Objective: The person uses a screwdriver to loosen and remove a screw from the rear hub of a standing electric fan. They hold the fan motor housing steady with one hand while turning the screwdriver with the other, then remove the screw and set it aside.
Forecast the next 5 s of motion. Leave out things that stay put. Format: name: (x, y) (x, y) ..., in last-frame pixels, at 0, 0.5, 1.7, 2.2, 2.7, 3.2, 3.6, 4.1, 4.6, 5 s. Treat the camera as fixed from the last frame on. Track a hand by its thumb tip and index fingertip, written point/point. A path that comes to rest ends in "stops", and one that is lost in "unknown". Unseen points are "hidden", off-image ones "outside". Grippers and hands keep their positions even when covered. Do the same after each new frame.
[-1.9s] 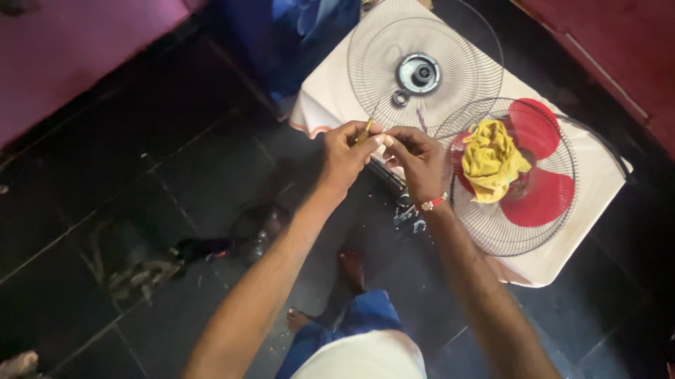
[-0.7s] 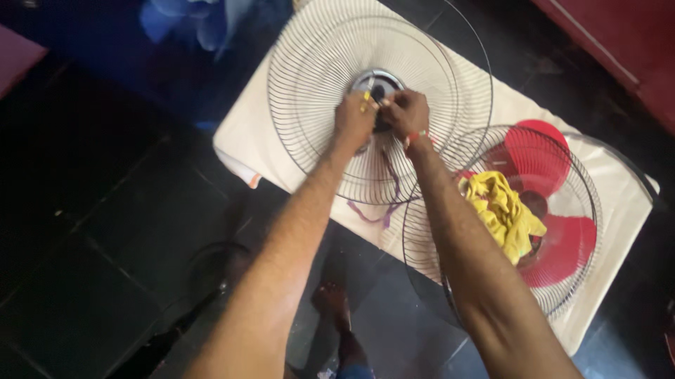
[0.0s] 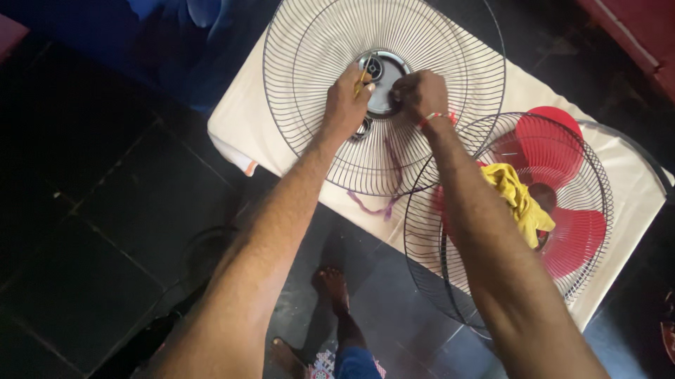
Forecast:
yellow-handled screwdriver: (362, 76) (353, 90) outside outside outside outside outside outside outside outside
left hand: (370, 88)/(365, 77) (364, 89)/(363, 82) outside outside outside outside outside outside outside outside
right hand: (400, 91)/(395, 88) (406, 91)/(402, 85) outside outside outside outside outside outside outside outside

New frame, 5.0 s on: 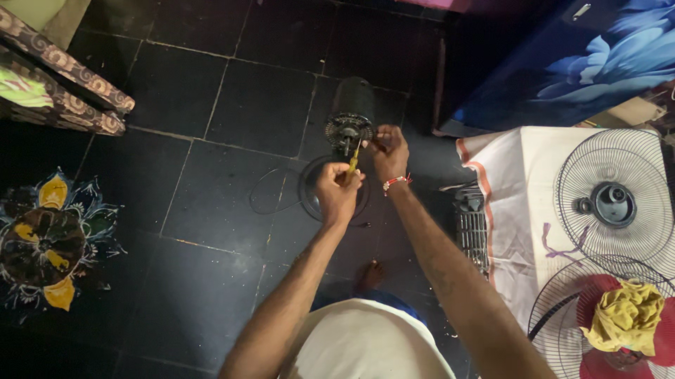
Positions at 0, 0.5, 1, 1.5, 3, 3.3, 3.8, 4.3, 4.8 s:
yellow-handled screwdriver: (353, 163) (354, 161) (356, 158) (353, 152) (351, 148) stops
left hand: (358, 171)/(350, 168) (357, 168)/(351, 165) (360, 165)/(354, 164) (357, 157)/(350, 156) (353, 152)/(351, 158) (348, 148)/(353, 161) (352, 145)/(350, 158) stops

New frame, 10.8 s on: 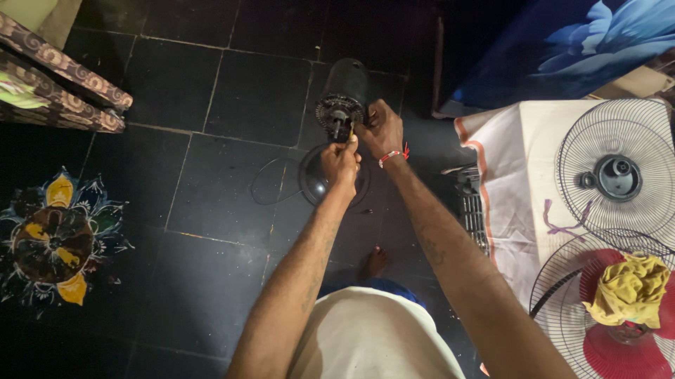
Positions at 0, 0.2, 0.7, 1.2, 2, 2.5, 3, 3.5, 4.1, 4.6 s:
right hand: (358, 123)/(372, 117) (357, 123)/(370, 115) (358, 123)/(371, 115) (357, 123)/(371, 115) (358, 124)/(371, 116) (358, 123)/(373, 115) (357, 124)/(375, 117) (357, 124)/(374, 116) (358, 124)/(372, 116) (374, 117)/(378, 110)

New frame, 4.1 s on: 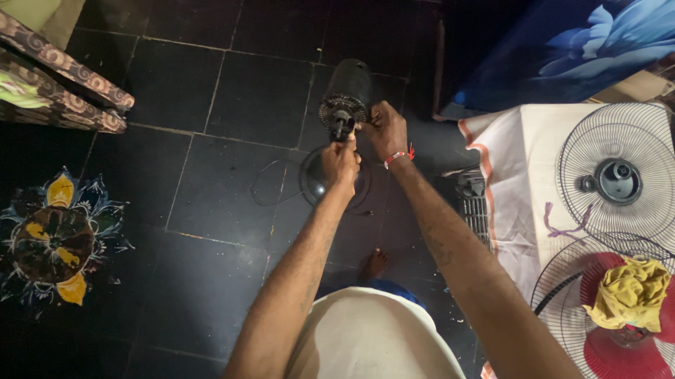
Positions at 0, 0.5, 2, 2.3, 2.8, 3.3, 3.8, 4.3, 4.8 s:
right hand: (360, 124)/(374, 115) (376, 117)/(380, 110) (357, 88)/(367, 100) (357, 84)/(361, 100) (358, 85)/(372, 100) (359, 89)/(377, 102) (358, 89)/(377, 101) (360, 88)/(372, 102) (361, 86)/(370, 103)

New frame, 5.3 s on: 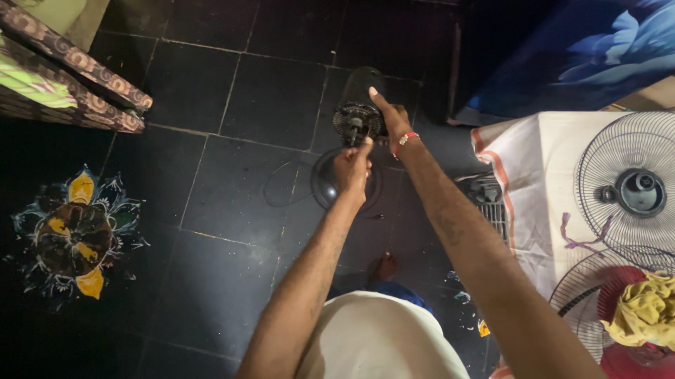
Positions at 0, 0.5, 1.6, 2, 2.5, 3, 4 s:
right hand: (373, 92)/(380, 108) (373, 92)/(386, 107) (372, 92)/(381, 107) (377, 92)/(388, 110) (377, 138)/(369, 140) (376, 127)/(365, 130) (379, 123)/(374, 131)

